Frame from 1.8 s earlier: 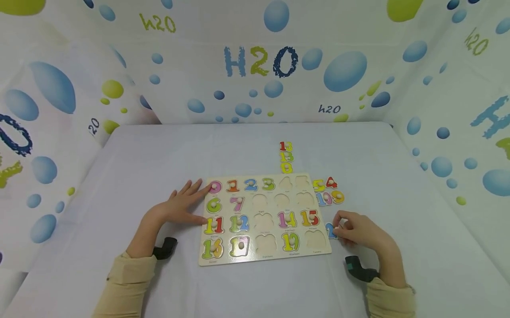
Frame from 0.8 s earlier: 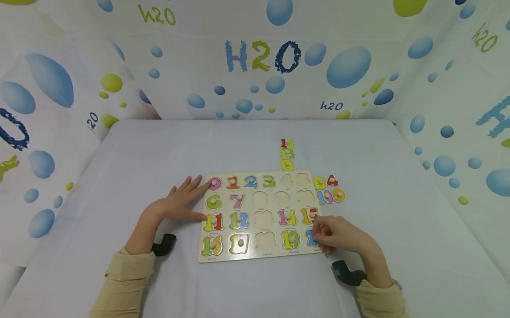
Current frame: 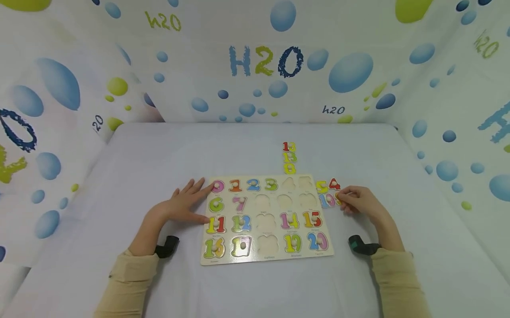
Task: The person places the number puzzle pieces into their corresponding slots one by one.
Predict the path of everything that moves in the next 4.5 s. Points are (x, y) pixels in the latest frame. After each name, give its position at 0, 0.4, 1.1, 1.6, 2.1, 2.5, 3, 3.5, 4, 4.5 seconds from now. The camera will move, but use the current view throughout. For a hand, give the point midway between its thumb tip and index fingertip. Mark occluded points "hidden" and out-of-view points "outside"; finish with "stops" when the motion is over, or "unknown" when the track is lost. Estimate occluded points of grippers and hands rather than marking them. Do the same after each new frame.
orange number 9 puzzle piece: (340, 199) (299, 195) (283, 201) stops
blue and pink number 10 puzzle piece: (328, 201) (328, 201) (328, 201) (328, 201) (324, 200) (320, 197) (317, 197) (306, 201) stops
right hand: (333, 196) (293, 196) (276, 200) (308, 184) (320, 199) (315, 195) (310, 196) (300, 197) (300, 199) (324, 180)

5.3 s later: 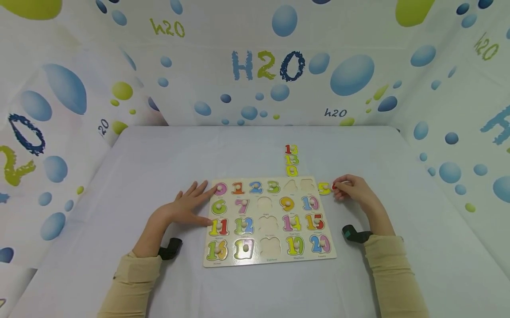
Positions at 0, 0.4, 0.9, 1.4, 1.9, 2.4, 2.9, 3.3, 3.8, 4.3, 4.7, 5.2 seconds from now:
red number 4 puzzle piece: (335, 186) (306, 179) (289, 187) stops
yellow number 5 puzzle piece: (324, 188) (324, 188) (324, 188) (324, 188) (322, 189) (313, 183) (305, 186) stops
yellow number 8 puzzle piece: (292, 171) (292, 171) (292, 171) (292, 171) (292, 171) (292, 171) (292, 171) (292, 171) (292, 171) (290, 171) (267, 193) (262, 205)
right hand: (328, 183) (301, 177) (282, 184) (292, 175) (315, 187) (308, 179) (298, 182) (299, 185) (287, 166) (284, 169) (262, 190) (256, 204)

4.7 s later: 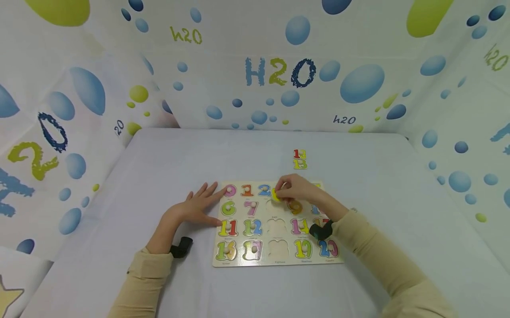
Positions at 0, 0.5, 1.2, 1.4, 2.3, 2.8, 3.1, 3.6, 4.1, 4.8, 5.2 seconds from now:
yellow number 8 puzzle piece: (276, 195) (271, 207) stops
yellow and green number 13 puzzle piece: (300, 164) (300, 164) (298, 164) (299, 164) (271, 219) (273, 227) stops
right hand: (271, 193) (265, 206) (288, 163) (291, 162) (265, 215) (268, 225) (267, 226) (268, 226) (266, 217) (290, 152) (295, 155)

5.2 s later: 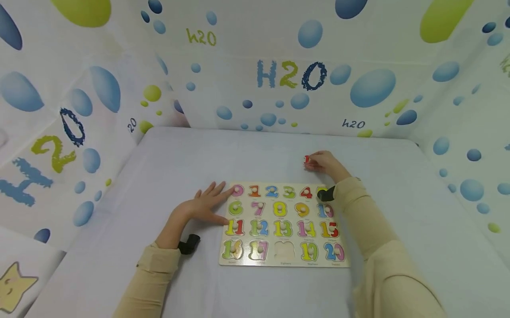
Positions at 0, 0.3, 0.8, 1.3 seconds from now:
red and yellow number 18 puzzle piece: (309, 161) (296, 172) (282, 231) hidden
right hand: (303, 158) (291, 170) (277, 228) unknown

